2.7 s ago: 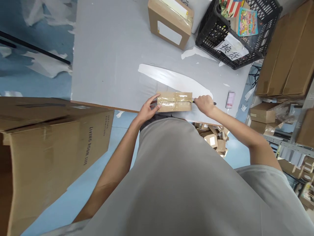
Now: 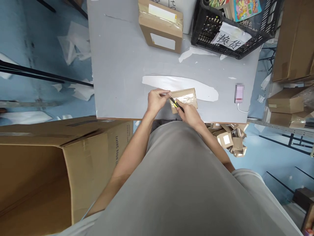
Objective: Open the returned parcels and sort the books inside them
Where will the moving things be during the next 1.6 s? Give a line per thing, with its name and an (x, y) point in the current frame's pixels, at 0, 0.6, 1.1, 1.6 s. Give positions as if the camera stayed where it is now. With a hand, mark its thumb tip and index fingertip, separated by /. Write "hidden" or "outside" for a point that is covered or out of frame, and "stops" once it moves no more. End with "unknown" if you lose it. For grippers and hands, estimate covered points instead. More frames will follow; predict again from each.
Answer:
yellow and black utility knife: (177, 105) (175, 118) (206, 108) (200, 105)
left hand: (170, 94)/(171, 93) (170, 96)/(171, 94) (185, 98)/(185, 93) (194, 105)/(195, 101)
right hand: (179, 109)/(174, 99) (177, 120)/(174, 112) (201, 111)/(205, 99) (199, 108)/(201, 97)

